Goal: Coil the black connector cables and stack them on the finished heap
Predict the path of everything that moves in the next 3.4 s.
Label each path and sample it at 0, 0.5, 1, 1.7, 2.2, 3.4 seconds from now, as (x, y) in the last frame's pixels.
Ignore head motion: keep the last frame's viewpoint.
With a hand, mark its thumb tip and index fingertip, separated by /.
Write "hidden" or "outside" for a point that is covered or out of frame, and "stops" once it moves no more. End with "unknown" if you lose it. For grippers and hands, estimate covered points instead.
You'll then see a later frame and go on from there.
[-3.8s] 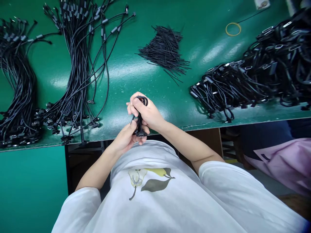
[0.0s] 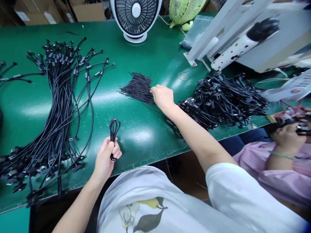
black connector cable: (114, 138) (126, 137) (120, 169) (119, 157) (117, 158) (125, 158)
black twist tie: (151, 93) (121, 143) (120, 147) (118, 154) (117, 156) hidden
left hand: (116, 140)/(118, 140) (124, 145)/(127, 140) (130, 164)/(126, 164) (116, 154)/(125, 153) (110, 151)/(124, 157) (129, 148)/(131, 153)
right hand: (151, 92)/(152, 93) (126, 151)/(128, 149) (127, 162)/(129, 159) (120, 154)/(126, 159) (119, 158)/(126, 160) (132, 149)/(131, 148)

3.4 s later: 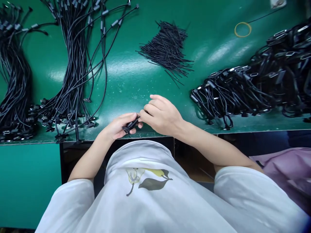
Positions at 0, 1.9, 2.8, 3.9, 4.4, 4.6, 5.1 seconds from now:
black connector cable: hidden (36, 63) (93, 98) (120, 120) (126, 126) (128, 129) (134, 117)
left hand: (138, 114)/(140, 120) (34, 133)/(46, 138) (42, 121)/(52, 112) (118, 123)/(121, 133) (131, 126)/(133, 135) (130, 129)/(134, 134) (133, 122)/(138, 128)
right hand: (142, 116)/(141, 116) outside (152, 94)/(148, 91) (119, 105)/(114, 111) (114, 107)/(120, 113) (119, 96)/(126, 109) (138, 83)/(132, 104)

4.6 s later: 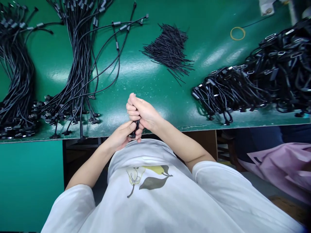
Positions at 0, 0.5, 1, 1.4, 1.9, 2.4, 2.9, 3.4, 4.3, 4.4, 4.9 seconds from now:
black connector cable: (136, 123) (141, 111) (141, 114) (134, 102) (141, 101) (137, 109) (138, 105) (129, 112) (127, 101) (129, 101) (151, 94)
black twist tie: hidden hidden hidden (178, 77) (135, 106) (133, 108) (131, 109) (129, 111) hidden hidden hidden
left hand: (137, 122)/(141, 129) (140, 117)/(145, 122) (142, 116)/(142, 123) (135, 105)/(135, 111) (141, 105)/(142, 101) (136, 115)/(140, 118) (137, 116)/(138, 116) (127, 113)/(135, 114) (134, 109)/(135, 100) (136, 110)/(135, 97) (135, 104)/(136, 98)
right hand: (129, 90)/(133, 103) (148, 76)/(140, 98) (144, 82)/(138, 97) (182, 80)/(183, 80) (146, 108)/(143, 108) (135, 120)/(135, 120) (138, 113)/(139, 115) (131, 107)/(136, 115) (131, 110)/(132, 103) (130, 111)/(133, 103) (155, 99)/(156, 103)

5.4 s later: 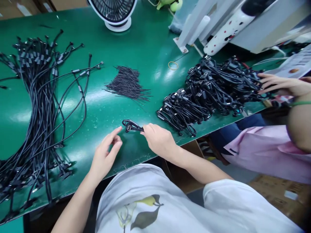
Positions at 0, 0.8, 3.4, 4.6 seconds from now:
black connector cable: (135, 127) (130, 145) hidden hidden
black connector cable: hidden hidden (93, 150) (102, 161)
left hand: (120, 142)/(120, 128) (123, 147)/(125, 134) unknown
right hand: (141, 132)/(146, 134) (136, 152)/(141, 152) (119, 159)/(122, 155) (105, 176)/(111, 172)

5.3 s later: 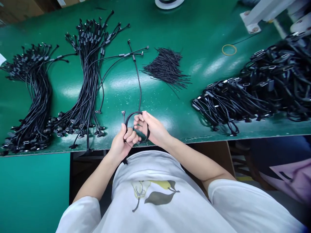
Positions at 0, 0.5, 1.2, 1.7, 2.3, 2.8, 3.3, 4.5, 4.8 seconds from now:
black connector cable: (136, 123) (131, 119) (135, 131) (141, 136) (143, 131) (146, 133) (146, 125) (130, 116) (147, 125)
left hand: (122, 120)/(124, 139) (117, 117)/(123, 128) (142, 135)/(142, 140) (144, 141)/(152, 144) (147, 136)/(148, 142) (148, 132)/(152, 138) (149, 129)/(149, 135) (137, 120)/(138, 124) (148, 127)/(151, 131)
right hand: (143, 110)/(143, 120) (134, 134)/(133, 127) (134, 122)/(125, 128) (137, 120)/(137, 134) (142, 111)/(143, 128) (140, 103)/(142, 115) (144, 106)/(140, 113) (141, 114)/(138, 109) (141, 94)/(138, 104)

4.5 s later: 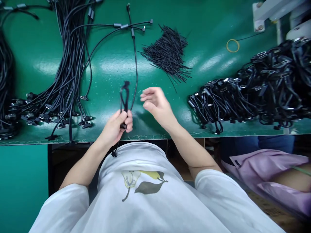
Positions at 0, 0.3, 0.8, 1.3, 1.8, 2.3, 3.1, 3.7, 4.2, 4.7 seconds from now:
black connector cable: (124, 107) (143, 120) (145, 120) (136, 105) (131, 111) (134, 116) (144, 115) (139, 118) (137, 114) (136, 114)
black twist tie: hidden hidden hidden hidden (176, 84) (170, 87) (126, 111) (126, 115) (138, 112) hidden
left hand: (132, 113)/(133, 117) (144, 122)/(147, 126) (146, 122)/(144, 131) (135, 108)/(135, 115) (134, 114)/(135, 120) (136, 119)/(139, 114) (136, 120)/(136, 125) (140, 126)/(139, 125) (134, 119)/(141, 123) (139, 131)/(143, 126)
right hand: (137, 106)/(134, 100) (141, 82)/(136, 93) (151, 89)/(144, 108) (174, 89)/(176, 89) (177, 88)/(178, 87) (172, 91)/(171, 88) (139, 125)/(136, 123) (139, 123)/(142, 124) (141, 109)/(144, 118) (139, 112)/(142, 119)

